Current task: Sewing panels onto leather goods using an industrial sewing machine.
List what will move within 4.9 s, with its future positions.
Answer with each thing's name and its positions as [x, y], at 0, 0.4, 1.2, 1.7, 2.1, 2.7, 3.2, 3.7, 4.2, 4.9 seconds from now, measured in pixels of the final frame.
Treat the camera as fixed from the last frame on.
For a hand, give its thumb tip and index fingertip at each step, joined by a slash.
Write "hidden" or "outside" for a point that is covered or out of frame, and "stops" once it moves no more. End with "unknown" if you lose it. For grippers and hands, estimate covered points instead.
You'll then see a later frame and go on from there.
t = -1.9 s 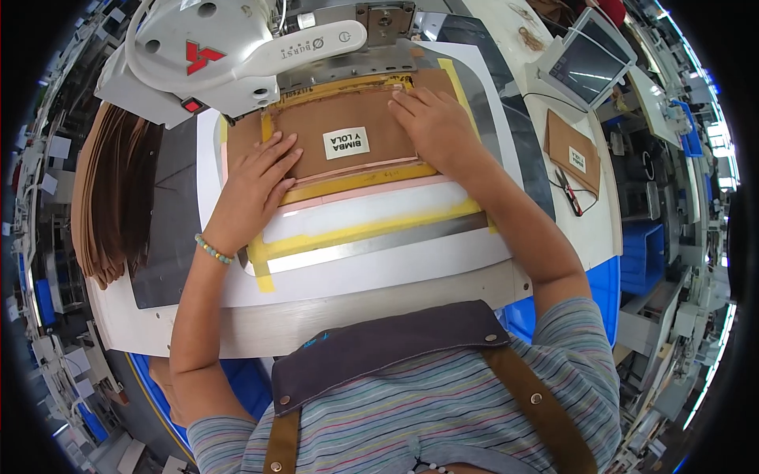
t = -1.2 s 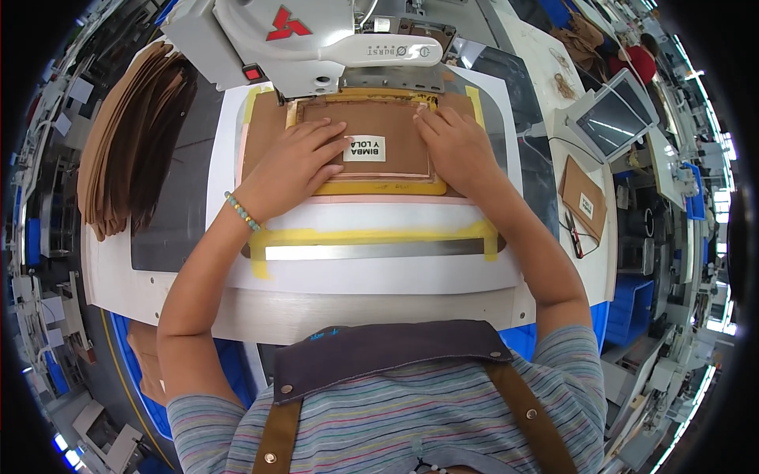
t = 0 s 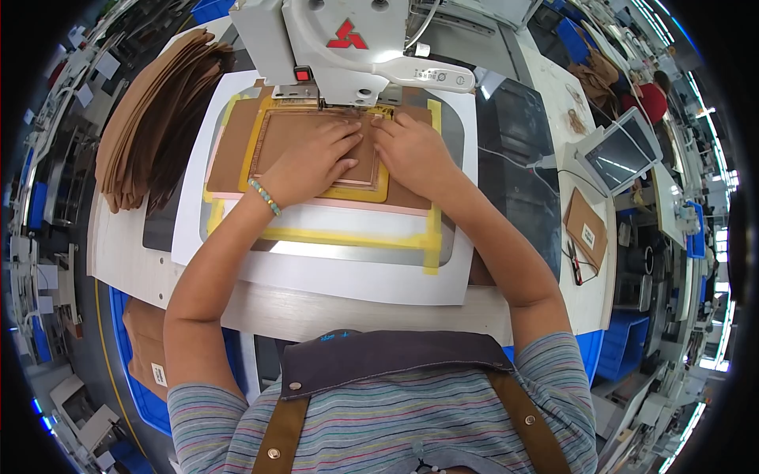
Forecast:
brown fabric panel with labeled pocket: [320, 148] [305, 146] [304, 150] [305, 139] [308, 121] [313, 101] [308, 106] [308, 108] [380, 109] [196, 133]
left hand: [349, 163]/[359, 135] [331, 156]/[341, 133] [317, 199]/[330, 172] [323, 193]/[338, 163] [332, 170]/[344, 141] [331, 134]/[340, 118] [218, 117]/[216, 98] [230, 114]/[230, 111] [302, 111]/[291, 107] [137, 162]/[132, 161]
right hand: [378, 150]/[377, 140] [402, 176]/[398, 161] [364, 201]/[347, 188] [363, 199]/[350, 187] [357, 183]/[350, 165] [365, 169]/[361, 155] [401, 133]/[396, 118] [427, 159]/[416, 136] [383, 175]/[387, 159] [439, 144]/[440, 142]

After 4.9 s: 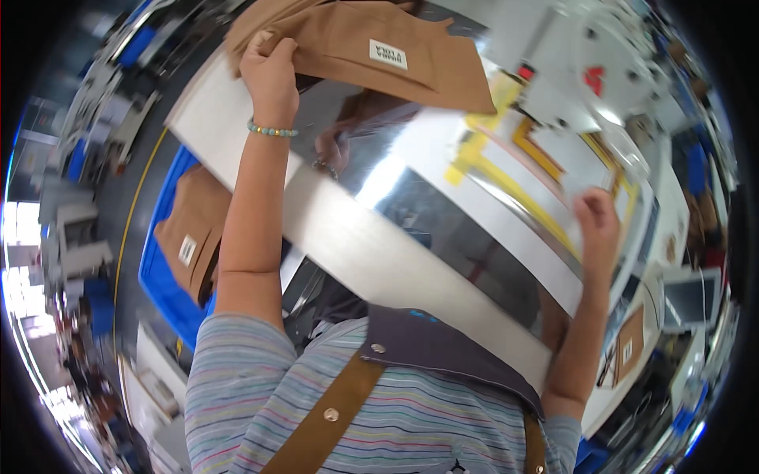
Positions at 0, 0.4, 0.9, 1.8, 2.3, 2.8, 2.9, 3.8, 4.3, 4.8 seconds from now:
brown fabric panel with labeled pocket: [370, 52] [184, 198] [183, 228] stops
left hand: [288, 44]/[283, 40] [152, 250]/[145, 244] [161, 210]/[137, 215] [497, 184]/[501, 138] [494, 177]/[502, 135] [493, 176]/[500, 135] [492, 174]/[500, 134] [485, 139]/[483, 100] outside outside
right hand: [578, 201]/[578, 199] [615, 201]/[613, 193] [611, 170]/[611, 161] [530, 143]/[534, 142] [587, 198]/[587, 189] [588, 203]/[585, 202] [589, 202]/[585, 204] [580, 178]/[572, 164] [599, 198]/[596, 189] [600, 206]/[596, 195]

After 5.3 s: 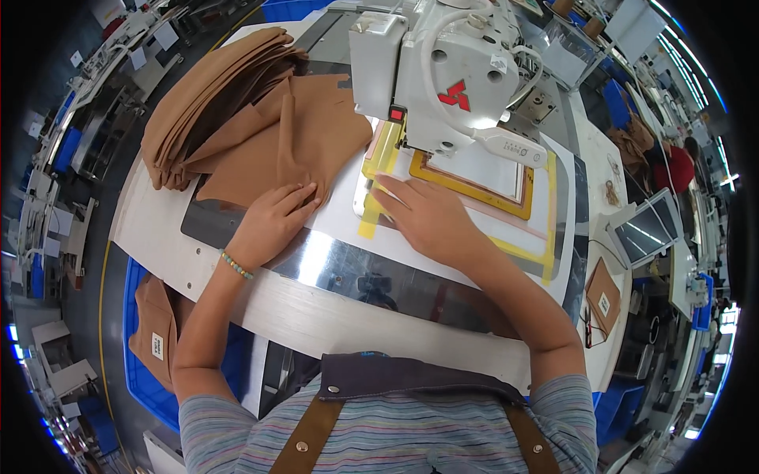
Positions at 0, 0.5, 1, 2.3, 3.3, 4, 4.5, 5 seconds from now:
plain brown fabric panel: [285, 148] [289, 156] [302, 176] [290, 190] [299, 168] [396, 167] [467, 163] [477, 165]
plain brown fabric panel: [311, 101] [301, 99] [276, 122] stops
left hand: [299, 220]/[315, 200] [267, 138]/[263, 119] [273, 210]/[270, 180] [208, 242]/[208, 235] [191, 224]/[195, 215] [288, 195]/[297, 182] [371, 171]/[381, 160] [370, 190]/[386, 162]
right hand: [398, 219]/[384, 198] [339, 208]/[334, 201] [376, 203]/[367, 190] [384, 210]/[381, 208] [394, 195]/[392, 192] [488, 221]/[489, 223] [541, 232]/[541, 231] [535, 247]/[551, 226]

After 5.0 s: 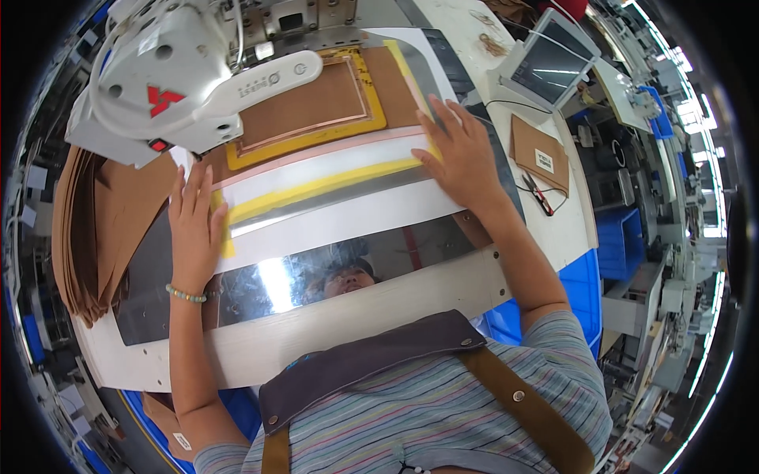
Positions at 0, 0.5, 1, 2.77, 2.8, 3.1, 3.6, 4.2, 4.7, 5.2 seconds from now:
brown pocket piece with white label: [540, 154] [540, 154] [540, 154] [542, 154] [541, 155] [555, 106] [308, 109] [287, 111] [297, 106] [303, 103]
left hand: [218, 207]/[214, 173] [223, 208]/[214, 176] [225, 209]/[209, 180] [167, 232]/[161, 203] [166, 234]/[159, 206] [167, 220]/[161, 191] [217, 173]/[217, 149] [235, 143]/[244, 118] [215, 143]/[218, 125] [227, 133]/[238, 112]
right hand: [417, 149]/[422, 117] [414, 155]/[417, 125] [422, 153]/[419, 125] [546, 153]/[549, 149] [542, 157]/[544, 154] [565, 110]/[563, 106] [324, 91]/[316, 92] [291, 112]/[284, 109] [272, 147]/[250, 156] [273, 143]/[250, 152]

